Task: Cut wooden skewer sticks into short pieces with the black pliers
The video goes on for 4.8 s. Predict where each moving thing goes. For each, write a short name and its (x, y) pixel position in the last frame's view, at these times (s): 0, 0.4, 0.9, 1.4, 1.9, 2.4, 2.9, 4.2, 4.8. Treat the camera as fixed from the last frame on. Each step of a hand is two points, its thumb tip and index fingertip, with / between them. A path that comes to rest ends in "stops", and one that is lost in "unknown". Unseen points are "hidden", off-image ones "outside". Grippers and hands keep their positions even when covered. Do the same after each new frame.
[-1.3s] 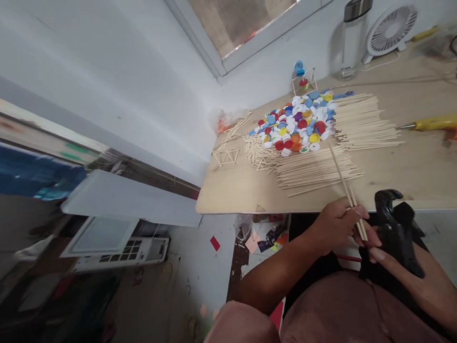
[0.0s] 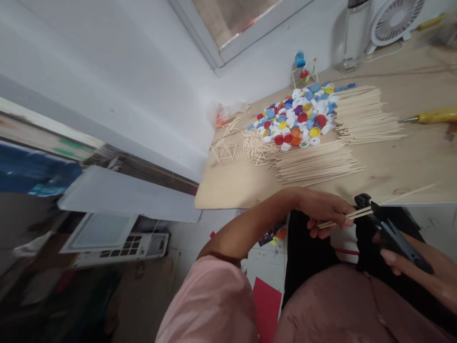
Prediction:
black pliers: (389, 232) (384, 229) (383, 229) (383, 229) (382, 229) (383, 232) (382, 233) stops
left hand: (359, 239)/(343, 229) (349, 236)/(341, 227) (345, 230)/(341, 225) (347, 226)/(344, 224) (348, 224)/(341, 222) (346, 225)/(342, 224) (354, 228)/(340, 225) stops
right hand: (383, 253)/(371, 240) (374, 248)/(386, 262) (372, 246)/(392, 265) (371, 244)/(382, 253) (371, 248)/(381, 256) (372, 250)/(373, 250) (372, 252)/(373, 254) (371, 251)/(365, 251) (368, 252)/(365, 251)

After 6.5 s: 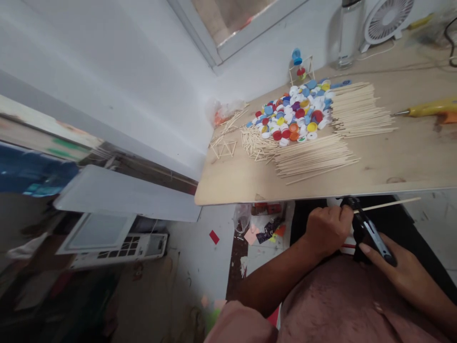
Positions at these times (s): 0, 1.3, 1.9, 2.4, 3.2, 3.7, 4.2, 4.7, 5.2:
black pliers: (367, 229) (369, 234) (369, 232) (368, 231) (368, 231) (370, 230) (364, 221) (359, 213) (355, 211)
long and short wooden skewers: (373, 208) (371, 210) (369, 209) (368, 210) (367, 209) (371, 205) (360, 195) (357, 191) (353, 188)
left hand: (347, 214)/(343, 214) (352, 218)/(347, 227) (352, 216)/(349, 223) (351, 216)/(347, 224) (351, 215)/(348, 225) (353, 213)/(351, 220) (347, 204)/(343, 202) (343, 201)/(336, 199) (339, 200)/(334, 198)

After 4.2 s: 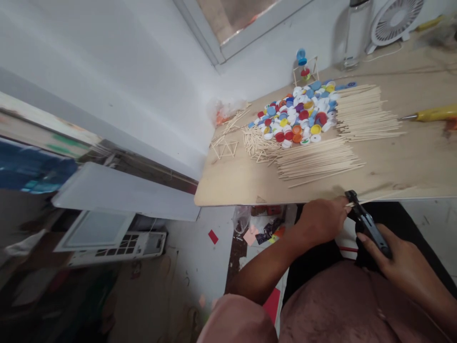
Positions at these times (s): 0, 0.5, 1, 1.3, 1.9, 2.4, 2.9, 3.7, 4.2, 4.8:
black pliers: (367, 227) (362, 219) (358, 216) (358, 213) (355, 208) (359, 209) (361, 215) stops
long and short wooden skewers: (364, 201) (361, 196) (358, 194) (355, 192) (352, 188) (357, 191) (357, 192) (364, 192) stops
left hand: (351, 210)/(346, 207) (346, 207)/(339, 204) (342, 205)/(337, 203) (338, 202)/(335, 200) (337, 197)/(334, 196) (337, 198)/(334, 198) (343, 201)/(339, 211) (337, 199)/(338, 196) (339, 199)/(339, 193) (332, 199)/(338, 192)

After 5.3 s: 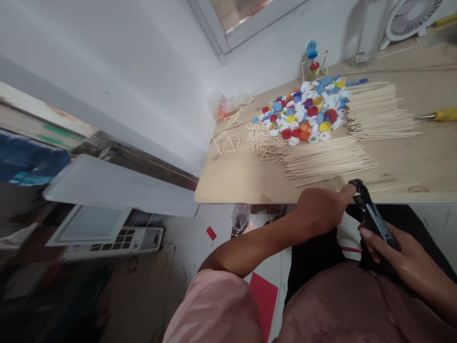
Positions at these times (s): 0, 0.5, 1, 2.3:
black pliers: (371, 214) (370, 214) (365, 213) (356, 230)
long and short wooden skewers: (374, 191) (372, 191) (368, 190) (381, 174)
left hand: (343, 201)/(347, 193) (345, 200)/(348, 193) (343, 199)/(345, 190) (383, 179)/(370, 189)
right hand: (358, 231)/(375, 250) (356, 231)/(373, 248) (352, 224)/(353, 225) (349, 232)/(346, 229)

